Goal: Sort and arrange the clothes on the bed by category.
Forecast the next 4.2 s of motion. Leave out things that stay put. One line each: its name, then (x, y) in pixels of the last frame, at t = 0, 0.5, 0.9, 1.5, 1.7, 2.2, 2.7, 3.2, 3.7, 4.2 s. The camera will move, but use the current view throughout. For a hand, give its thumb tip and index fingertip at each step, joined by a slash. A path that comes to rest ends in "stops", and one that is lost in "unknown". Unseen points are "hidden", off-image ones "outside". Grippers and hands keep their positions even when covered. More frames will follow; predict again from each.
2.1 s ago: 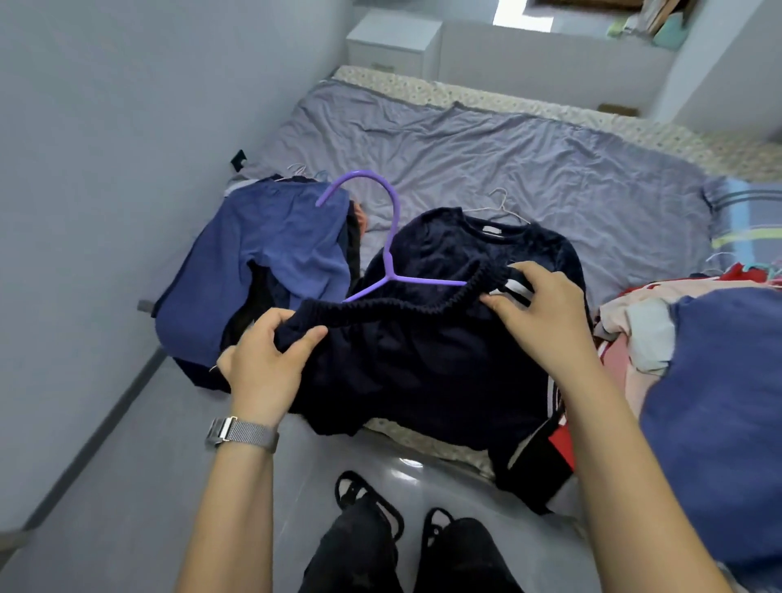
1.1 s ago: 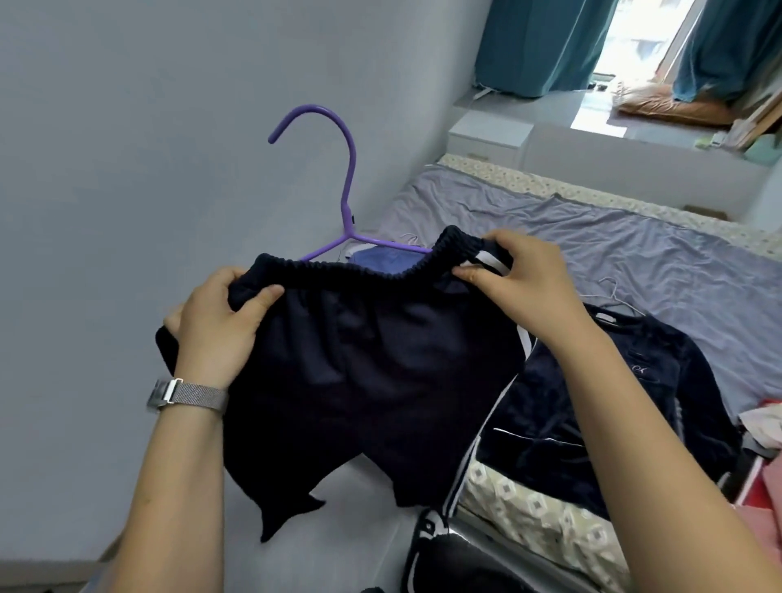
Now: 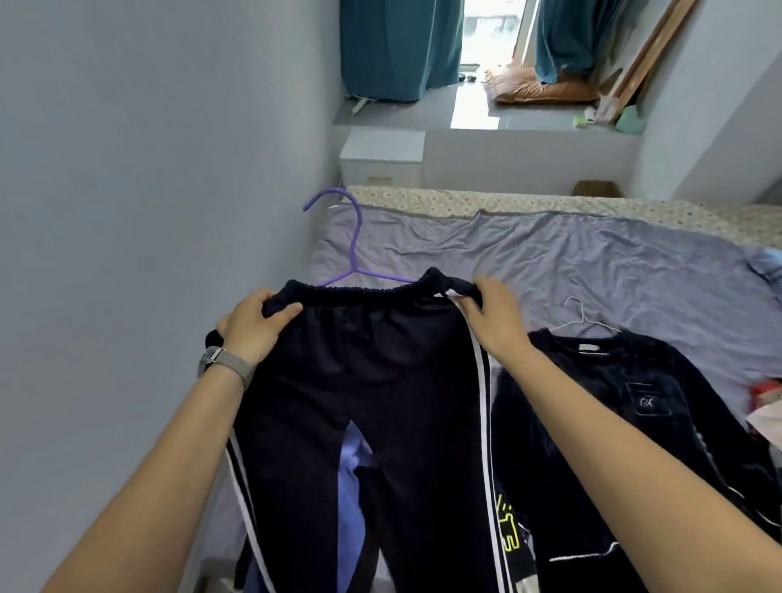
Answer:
dark white-striped track pants on purple hanger: (364, 397) (371, 410) stops
left hand: (298, 298)/(287, 303) (325, 330)/(321, 326) (344, 346)/(339, 322) (570, 456)/(559, 420) (670, 503)/(643, 452) (688, 495)/(656, 451) (749, 437)/(709, 410) (677, 403)/(652, 388) (646, 402)/(616, 385) (645, 416)/(629, 395)
right hand: (466, 296)/(469, 304) (452, 399)/(446, 382) (462, 410)/(457, 394) (676, 521)/(675, 497) (770, 562)/(774, 529) outside outside (721, 403)/(712, 390) (663, 351)/(672, 330) (647, 350)/(656, 357)

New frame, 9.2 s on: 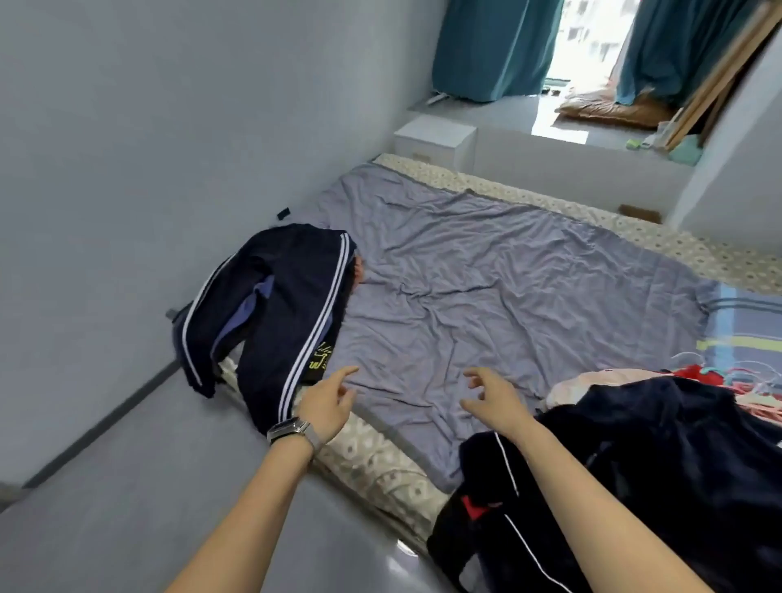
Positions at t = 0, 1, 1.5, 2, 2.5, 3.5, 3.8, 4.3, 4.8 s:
dark white-striped track pants on purple hanger: (281, 271) (281, 271) (281, 271) (281, 271) (303, 289) (288, 278) (290, 284) (295, 293) (287, 276)
blue pants on pink hanger: (254, 297) (254, 297) (254, 297) (254, 297) (254, 297) (254, 297) (254, 297) (328, 272) (316, 253)
left hand: (354, 389)/(357, 364) (204, 262)/(207, 255) (221, 220)/(228, 217) (266, 225)/(273, 219) (288, 235)/(288, 234) (256, 248)/(259, 238) (263, 248)/(264, 240) (304, 239)/(303, 234) (284, 222)/(291, 229)
right hand: (463, 407)/(466, 380) (280, 256)/(292, 246) (271, 220)/(286, 216) (303, 232)/(315, 227) (310, 236)/(319, 230) (304, 231)/(321, 219) (308, 236)/(311, 243) (313, 248)/(315, 252) (301, 230)/(302, 239)

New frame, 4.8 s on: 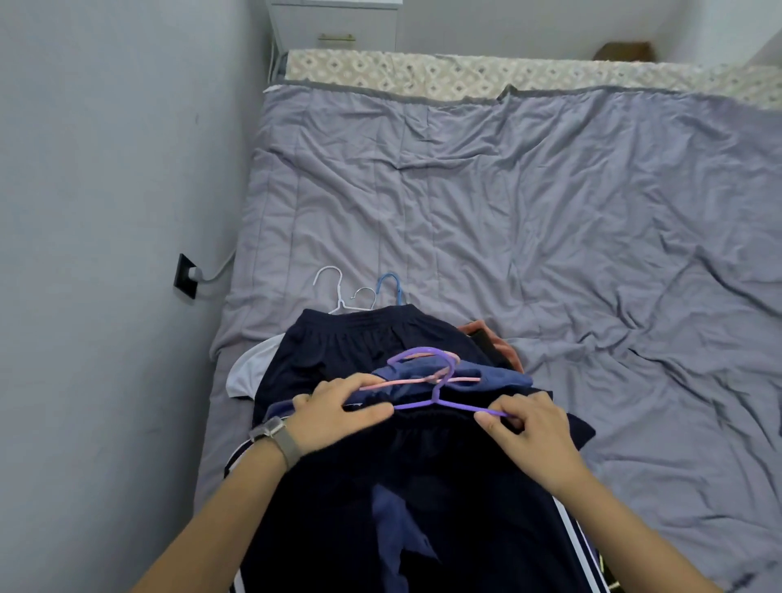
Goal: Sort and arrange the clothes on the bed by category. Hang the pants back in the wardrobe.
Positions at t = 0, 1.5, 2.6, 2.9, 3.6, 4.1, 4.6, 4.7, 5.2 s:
dark white-striped track pants on purple hanger: (409, 477) outside outside hidden outside outside hidden hidden hidden

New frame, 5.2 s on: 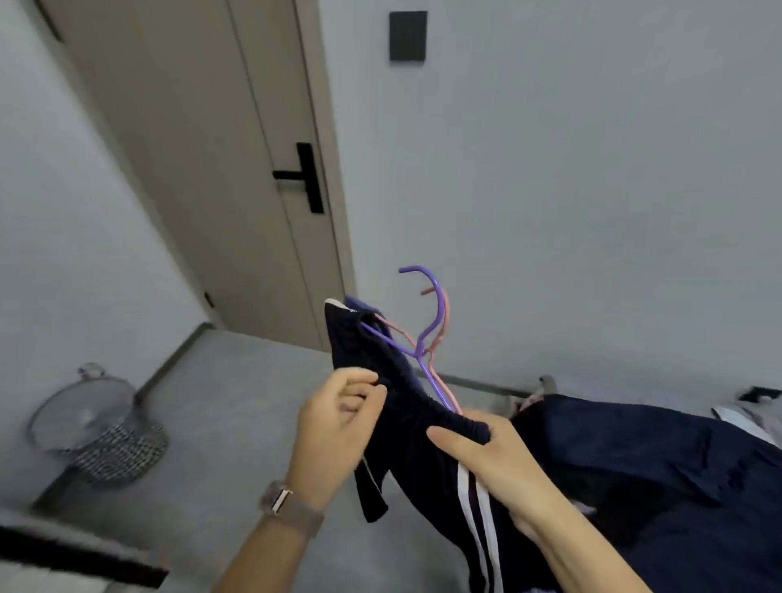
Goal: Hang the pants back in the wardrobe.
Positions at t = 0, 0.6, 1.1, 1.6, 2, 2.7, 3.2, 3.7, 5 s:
dark white-striped track pants on purple hanger: (428, 471) outside outside hidden outside outside outside outside outside
blue pants on pink hanger: (362, 307) outside outside outside outside outside outside stops
left hand: (382, 390)/(379, 378) outside outside outside outside outside outside outside outside
right hand: (425, 436)/(434, 447) outside outside outside outside outside outside outside outside

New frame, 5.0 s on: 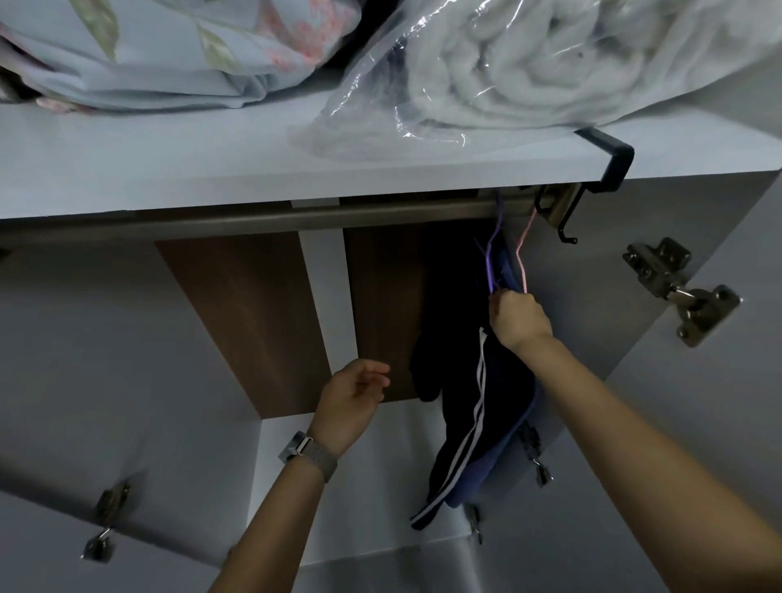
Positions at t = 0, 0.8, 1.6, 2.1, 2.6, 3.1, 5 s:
dark white-striped track pants on purple hanger: (464, 379) (464, 423) hidden hidden hidden hidden hidden
left hand: (372, 381)/(389, 370) (519, 565)/(529, 547) unknown
right hand: (503, 305)/(502, 314) outside unknown

